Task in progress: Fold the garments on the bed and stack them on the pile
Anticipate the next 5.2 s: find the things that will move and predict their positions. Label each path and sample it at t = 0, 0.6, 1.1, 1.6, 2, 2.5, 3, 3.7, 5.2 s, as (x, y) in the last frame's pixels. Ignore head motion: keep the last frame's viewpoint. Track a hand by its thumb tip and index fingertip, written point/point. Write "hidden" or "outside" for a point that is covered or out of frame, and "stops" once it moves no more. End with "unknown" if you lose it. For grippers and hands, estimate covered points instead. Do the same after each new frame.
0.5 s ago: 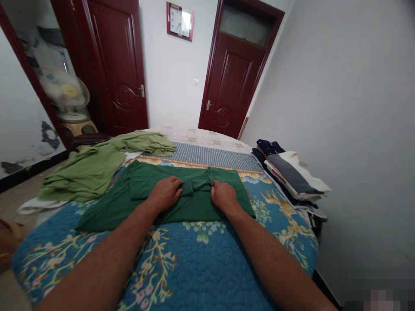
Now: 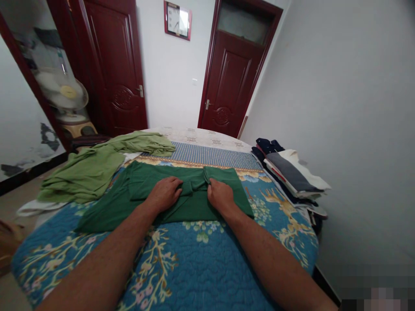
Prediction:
dark green printed shirt: (185, 197) (170, 192) (173, 193) (174, 192) (171, 195) (170, 193) (170, 193) (170, 193) (160, 198)
left hand: (181, 189)/(183, 184) (204, 196)/(210, 184) (212, 212)/(216, 202) (215, 214)/(215, 197) (215, 213)/(214, 197) (215, 213)/(213, 192) (222, 201)/(222, 183) (214, 216)/(210, 198) (169, 172)/(179, 177)
right hand: (210, 186)/(210, 184) (232, 178)/(229, 174) (224, 178)/(230, 174) (223, 169)/(229, 171) (226, 172)/(227, 175) (226, 188)/(233, 180) (228, 200)/(236, 188) (228, 199)/(237, 188) (194, 165)/(200, 166)

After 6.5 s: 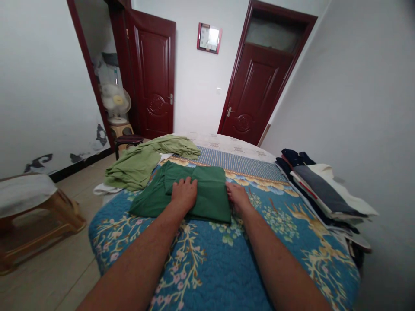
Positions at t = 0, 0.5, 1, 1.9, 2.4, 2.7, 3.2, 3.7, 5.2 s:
dark green printed shirt: (187, 192) (188, 193) (237, 199) (228, 195) (230, 192) (230, 193) (227, 194) (229, 194) (234, 199)
left hand: (194, 186)/(197, 183) (194, 189)/(197, 184) (215, 198)/(222, 188) (245, 211)/(246, 200) (247, 212)/(249, 211) (248, 214)/(249, 211) (249, 221)/(244, 219) (248, 220)/(239, 222) (196, 183)/(193, 185)

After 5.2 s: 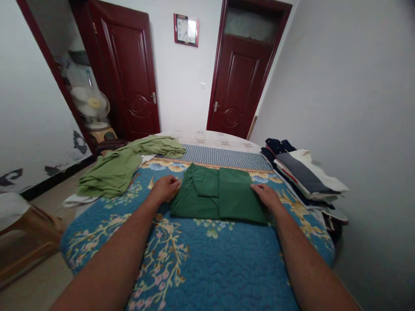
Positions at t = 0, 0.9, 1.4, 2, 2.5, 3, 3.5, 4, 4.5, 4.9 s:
dark green printed shirt: (219, 194) (217, 191) (198, 191) stops
left hand: (179, 183)/(177, 185) (186, 181)/(187, 178) (196, 178)/(199, 183) (180, 186)/(182, 173) (195, 191)/(196, 179) (195, 192)/(196, 179) (211, 179)/(215, 175) (205, 175)/(206, 171) (184, 188)/(181, 177) (184, 191)/(187, 180)
right hand: (251, 185)/(252, 190) (243, 175)/(243, 178) (203, 170)/(203, 171) (203, 191)/(204, 179) (201, 193)/(203, 180) (200, 202)/(204, 185) (199, 205)/(204, 186) (197, 204)/(203, 186) (204, 199)/(210, 183) (212, 188)/(214, 176)

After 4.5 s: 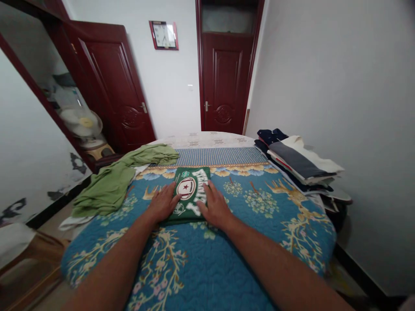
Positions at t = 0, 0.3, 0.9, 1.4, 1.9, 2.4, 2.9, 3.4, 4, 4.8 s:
dark green printed shirt: (191, 194) (188, 194) (188, 196) (186, 196) (185, 195) (185, 196) (185, 195) (175, 189) (163, 184) (189, 187)
left hand: (179, 194)/(176, 183) (179, 197)/(182, 185) (186, 203)/(182, 187) (178, 225)/(180, 196) (172, 217)/(180, 210) (175, 204)/(170, 214) (191, 189)/(188, 185) (177, 180)/(197, 179) (139, 182)/(160, 170) (167, 183)/(171, 173)
right hand: (199, 202)/(204, 184) (206, 189)/(208, 176) (198, 174)/(201, 171) (204, 183)/(206, 176) (204, 192)/(206, 181) (205, 189)/(207, 179) (199, 187)/(197, 185) (185, 189)/(184, 176) (177, 212)/(174, 221) (216, 184)/(209, 181)

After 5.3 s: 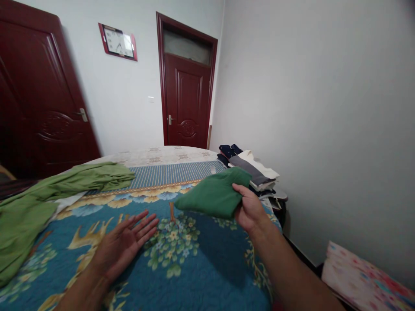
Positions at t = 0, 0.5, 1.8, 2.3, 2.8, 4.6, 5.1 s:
dark green printed shirt: (215, 194) (251, 148) (240, 165) stops
light green shirt: (32, 206) (32, 206) (32, 206) (32, 206) outside hidden (190, 196)
white garment: (67, 203) (67, 203) (67, 203) (67, 203) (67, 203) (67, 203) (38, 222)
left hand: (141, 219)/(148, 211) (143, 219)/(148, 209) (85, 223)/(77, 219) (30, 244)/outside (22, 248)/(12, 254) (80, 234)/(41, 226) (56, 234)/(37, 237)
right hand: (230, 186)/(224, 181) (265, 154)/(263, 149) (244, 177)/(247, 168) (208, 195)/(207, 189) (174, 220)/(171, 212) unknown

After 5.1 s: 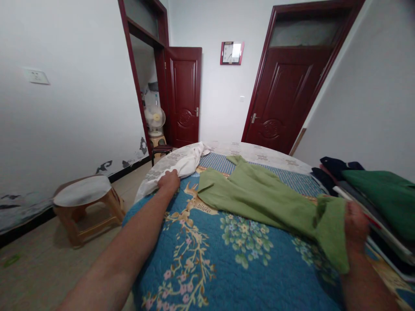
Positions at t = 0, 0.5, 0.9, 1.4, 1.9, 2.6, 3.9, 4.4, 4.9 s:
light green shirt: (266, 197) (256, 195) (251, 192) (254, 191) (242, 190) (244, 193) (241, 189) (240, 189) (239, 185)
white garment: (178, 167) (176, 156) (171, 159) stops
left hand: (181, 177)/(176, 174) (167, 161)/(162, 159) (185, 167)/(184, 161) (215, 192)/(214, 197) (197, 176)/(197, 174) (248, 216)/(248, 206) (222, 186)/(222, 190) (228, 212)/(231, 202) (216, 183)/(214, 186)
right hand: (343, 201)/(329, 199) (290, 203)/(287, 207) (287, 201)/(284, 206) (302, 199)/(294, 199) (308, 200)/(305, 204) (237, 250)/(230, 254) unknown

